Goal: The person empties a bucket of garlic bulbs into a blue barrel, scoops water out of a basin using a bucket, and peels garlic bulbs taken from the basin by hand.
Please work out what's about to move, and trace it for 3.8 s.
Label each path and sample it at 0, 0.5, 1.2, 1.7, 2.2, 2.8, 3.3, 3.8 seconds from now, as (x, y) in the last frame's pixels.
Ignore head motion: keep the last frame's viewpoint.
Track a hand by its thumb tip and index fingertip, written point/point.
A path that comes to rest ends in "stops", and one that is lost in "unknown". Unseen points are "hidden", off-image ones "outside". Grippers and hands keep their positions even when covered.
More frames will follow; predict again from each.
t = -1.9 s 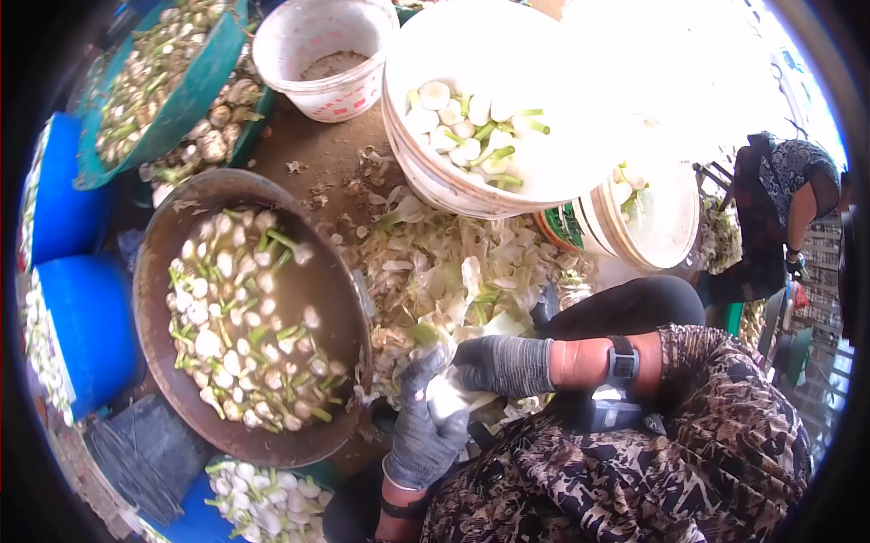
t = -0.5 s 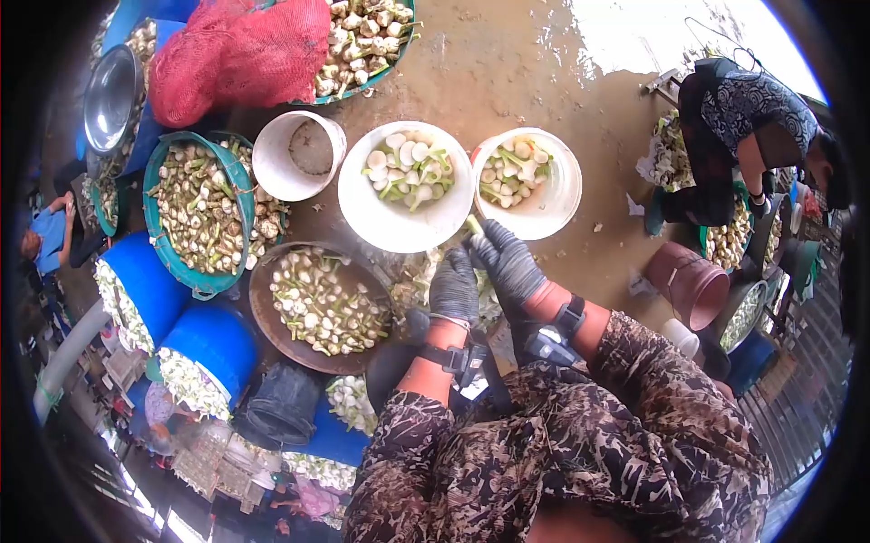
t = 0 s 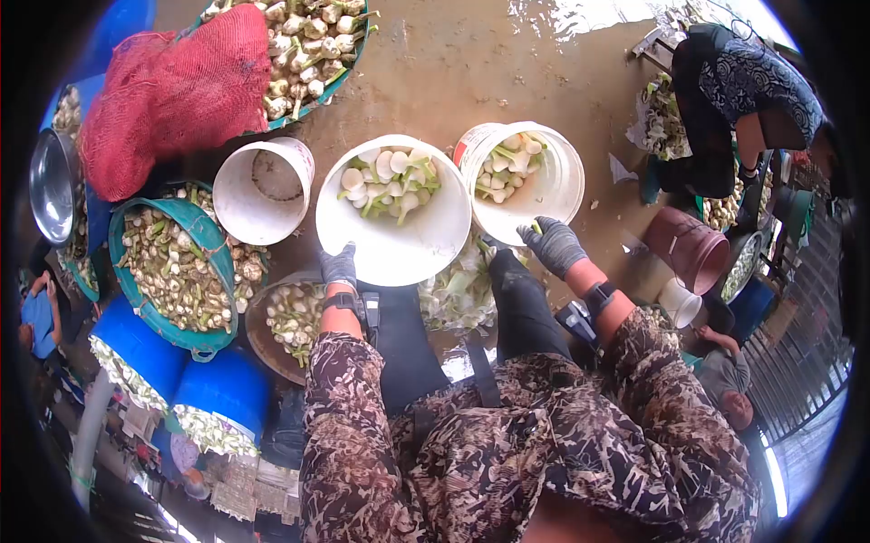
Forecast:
large plain white bucket: (394, 210) (386, 208) (344, 248) (231, 136) hidden hidden hidden hidden
garlic bulb with green stem: (534, 231) (533, 240) (525, 288) outside hidden hidden hidden hidden
left hand: (350, 236)/(331, 233) (340, 260)/(311, 234) (245, 346)/(208, 288) (142, 266)/(118, 205) unknown
right hand: (519, 224)/(534, 217) (394, 217)/(395, 199) (517, 273)/(498, 245) (603, 210)/(607, 216) unknown

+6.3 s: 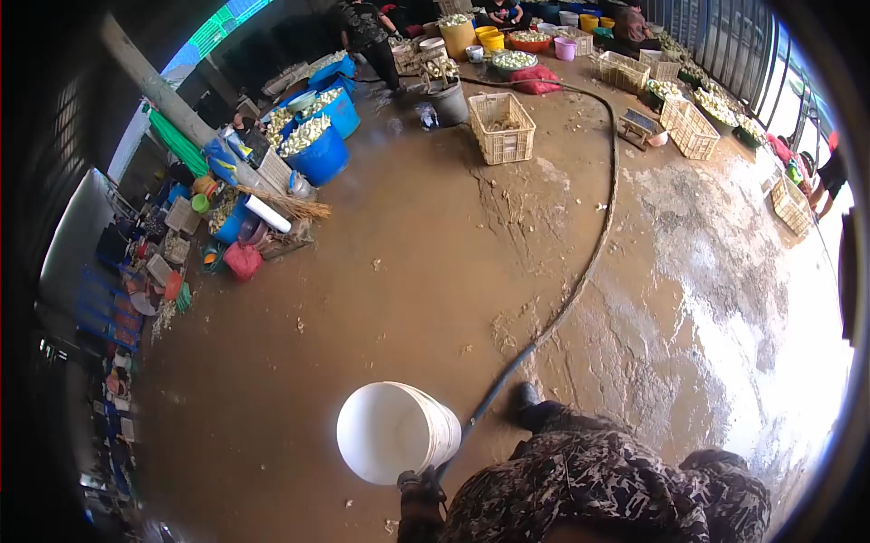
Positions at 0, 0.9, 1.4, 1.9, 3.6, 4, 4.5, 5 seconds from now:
large plain white bucket: (397, 432) (346, 229) (384, 149) (406, 140) (406, 140) (406, 140) hidden hidden
left hand: (431, 466)/(421, 467) (342, 238)/(345, 244) (372, 145)/(378, 151) (390, 145)/(394, 151) (648, 183)/(651, 182) (701, 223)/(698, 226) (697, 249)/(696, 249) (807, 416)/(804, 417)
right hand: (678, 432)/(681, 427) (525, 290)/(533, 293) (440, 132)/(441, 138) (419, 191)/(416, 196) (547, 313)/(539, 314) (610, 404)/(606, 409) (709, 429)/(700, 429) (660, 432)/(654, 434)

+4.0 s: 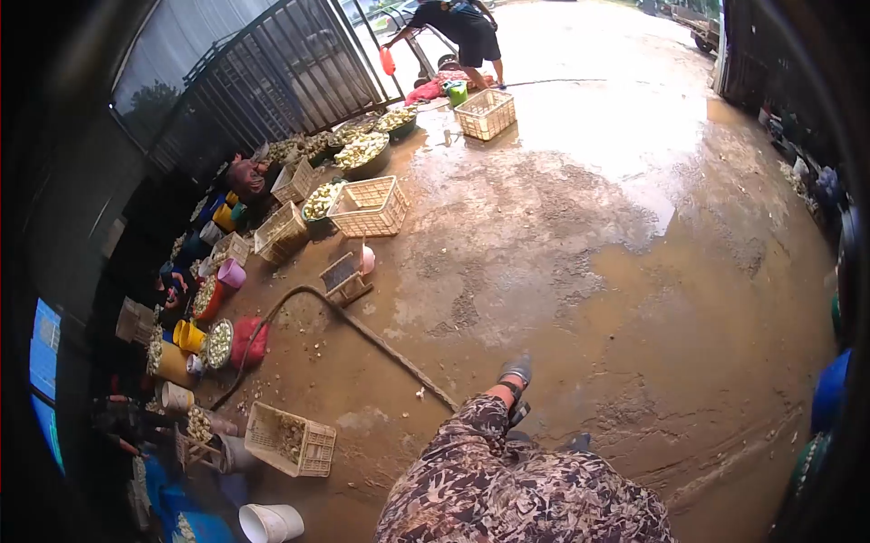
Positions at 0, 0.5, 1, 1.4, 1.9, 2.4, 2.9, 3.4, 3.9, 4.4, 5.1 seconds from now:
left hand: (523, 356)/(520, 355) (538, 354)/(534, 350) (738, 221)/(734, 223) (712, 250)/(708, 250) (791, 221)/(789, 223) (789, 226)/(786, 225) (815, 197)/(813, 198) (819, 209)/(818, 208) (829, 197)/(828, 197) unknown
right hand: (647, 507)/(648, 507) (723, 419)/(717, 427) (692, 453)/(689, 454) (797, 349)/(793, 355) (798, 345)/(794, 353) (833, 309)/(830, 314) (838, 278)/(836, 282) unknown

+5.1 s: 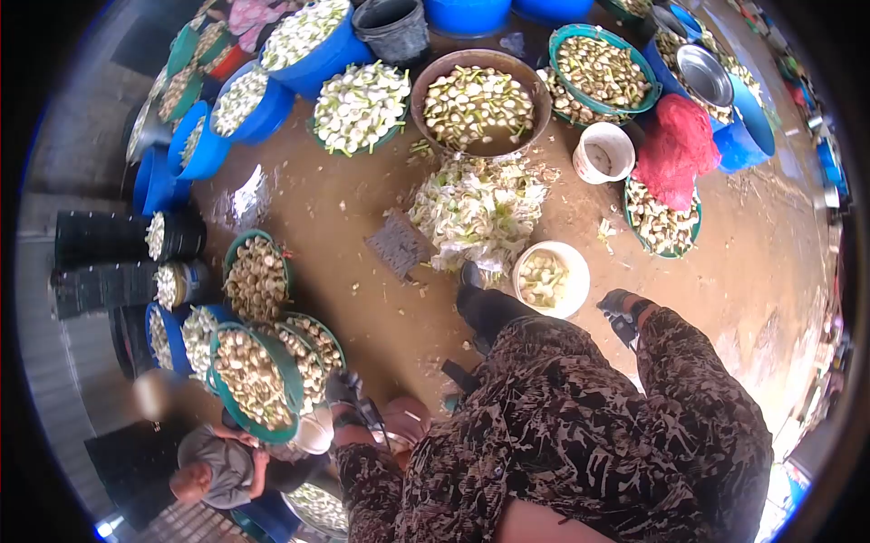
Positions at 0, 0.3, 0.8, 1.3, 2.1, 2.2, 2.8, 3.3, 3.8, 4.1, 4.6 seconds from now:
small white bucket with red lettering: (604, 152) (604, 152) (604, 152) (604, 152) (601, 153) (598, 152) (553, 126) (495, 98) (502, 114) (506, 114) (497, 115)
left hand: (338, 365)/(342, 365) (353, 241)/(357, 243) (383, 124)/(388, 130) (458, 115)/(457, 122) (487, 144)/(491, 142) (489, 134)/(491, 134) (501, 129)/(508, 127) (470, 91)/(470, 79) (492, 112)/(495, 100) (496, 122)/(502, 108) (491, 110)/(497, 98)
right hand: (595, 303)/(604, 310) (556, 272)/(561, 281) (566, 169)/(565, 167) (490, 184)/(490, 189) (576, 156)/(585, 154) (572, 158)/(573, 157) (537, 146)/(536, 145) (480, 103)/(507, 97) (471, 126)/(483, 121) (472, 134)/(474, 134) (487, 134)/(500, 132)

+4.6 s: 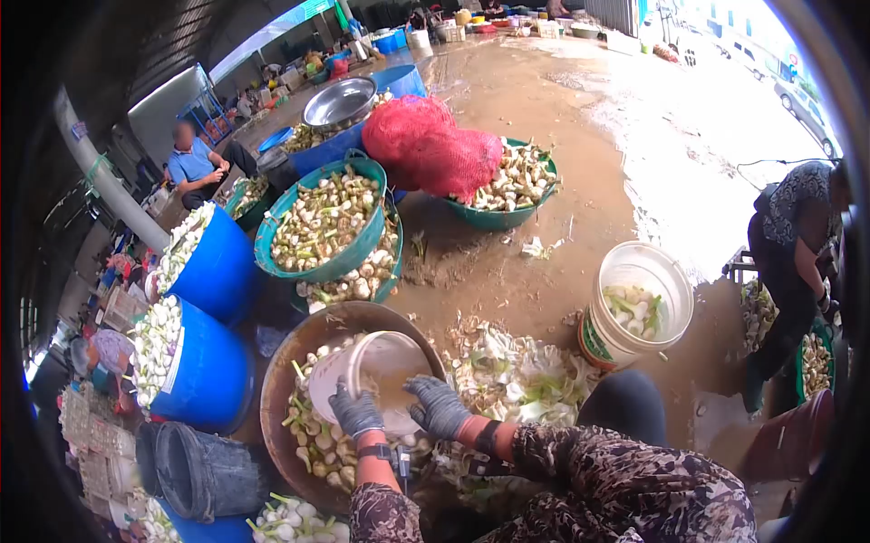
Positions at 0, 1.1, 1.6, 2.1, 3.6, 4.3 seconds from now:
small white bucket with red lettering: (374, 380) (482, 330) (523, 281) (505, 249) (488, 305) (488, 305)
garlic bulb with green stem: hidden hidden hidden hidden (457, 416) (468, 449)
left hand: (361, 390)/(341, 375) (421, 330)/(418, 334) (551, 335)/(552, 321) (493, 313)/(499, 306) (467, 422)/(450, 398) (478, 454)/(456, 433)
right hand: (409, 404)/(407, 379) (526, 339)/(510, 349) (513, 205)/(515, 185) (531, 178)/(518, 164) (471, 396)/(477, 391) (488, 424)/(496, 421)

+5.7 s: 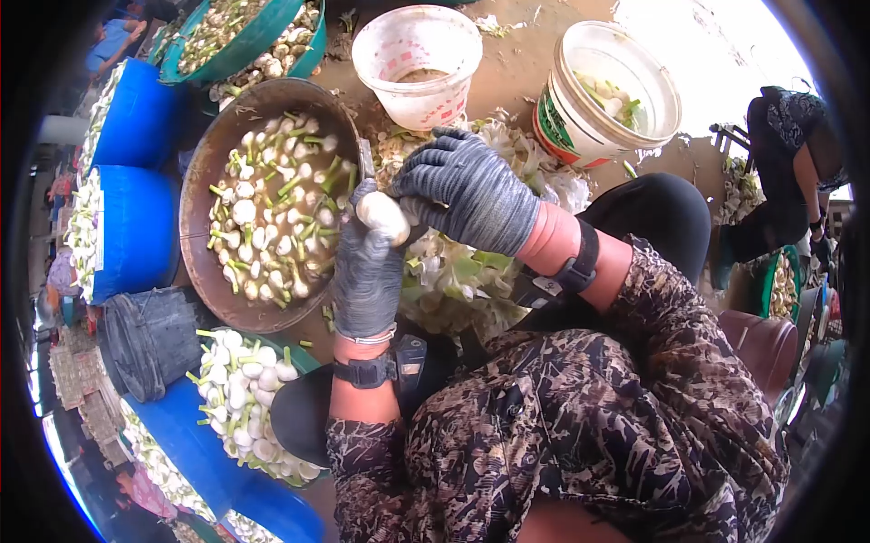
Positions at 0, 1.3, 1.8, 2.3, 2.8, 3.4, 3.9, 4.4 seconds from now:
garlic bulb with green stem: (382, 216) (442, 205) (399, 177) (570, 75) hidden hidden hidden hidden
garlic bulb with green stem: hidden hidden hidden hidden (318, 212) (329, 199) (406, 201) (407, 214)
left hand: (376, 226)/(373, 181) (450, 216)/(441, 169) (384, 164)/(403, 157) (484, 203)/(470, 170) (332, 215)/(328, 198) (316, 227)/(342, 215) (409, 206)/(394, 189) (412, 216)/(399, 197)
right hand: (416, 202)/(409, 180) (453, 158)/(461, 154) (497, 256)/(497, 247) (599, 74)/(602, 64) (339, 186)/(336, 182) (352, 192)/(335, 178) (437, 184)/(431, 172) (433, 190)/(435, 180)

